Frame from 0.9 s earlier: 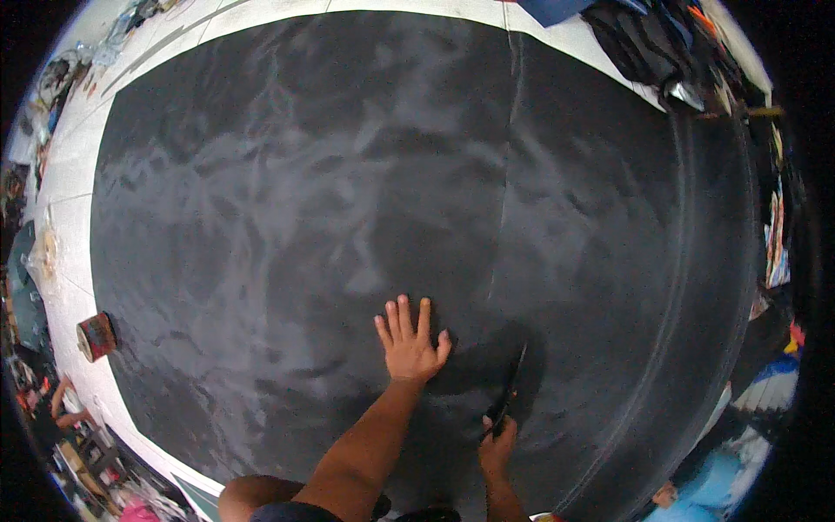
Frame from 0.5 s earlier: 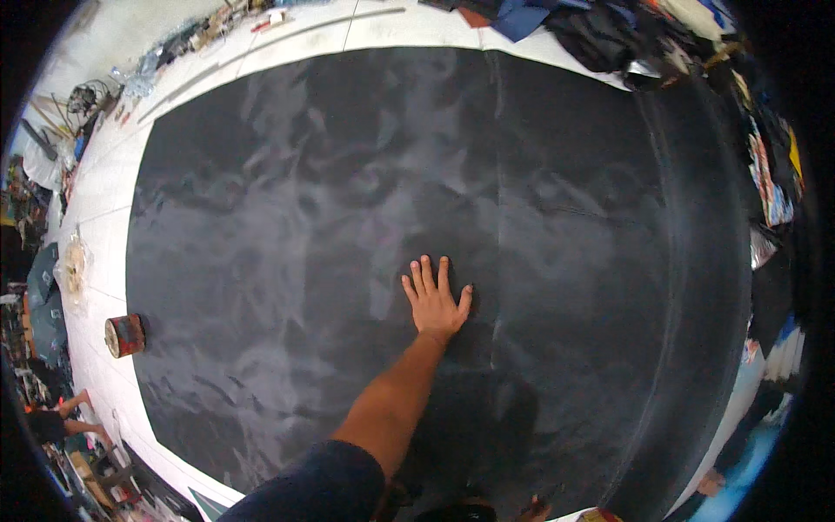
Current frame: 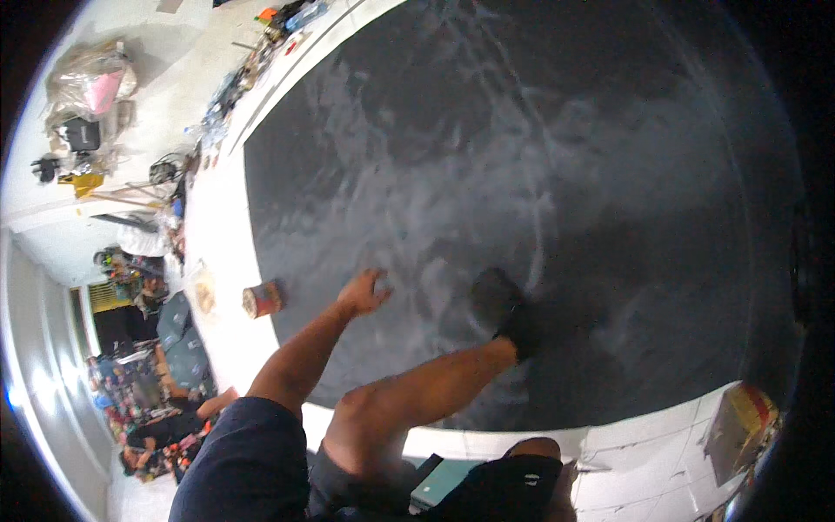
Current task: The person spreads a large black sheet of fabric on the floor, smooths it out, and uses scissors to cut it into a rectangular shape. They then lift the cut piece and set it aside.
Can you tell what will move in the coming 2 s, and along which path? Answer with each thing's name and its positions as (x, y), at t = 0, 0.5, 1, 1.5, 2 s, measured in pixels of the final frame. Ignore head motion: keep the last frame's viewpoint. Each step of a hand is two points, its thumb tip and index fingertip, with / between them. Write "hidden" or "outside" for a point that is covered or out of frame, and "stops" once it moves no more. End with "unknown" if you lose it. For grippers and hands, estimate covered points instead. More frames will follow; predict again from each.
black-handled scissors: (583, 468) (568, 455) (580, 454) (580, 454) hidden
left hand: (389, 292)/(379, 274) (376, 450)/(370, 439) (406, 377)/(402, 371) (272, 435)/(277, 435) (187, 301)/(197, 304)
right hand: (573, 452)/(567, 460) (569, 435)/(559, 443) (567, 447)/(567, 446) outside (438, 426)/(449, 422)

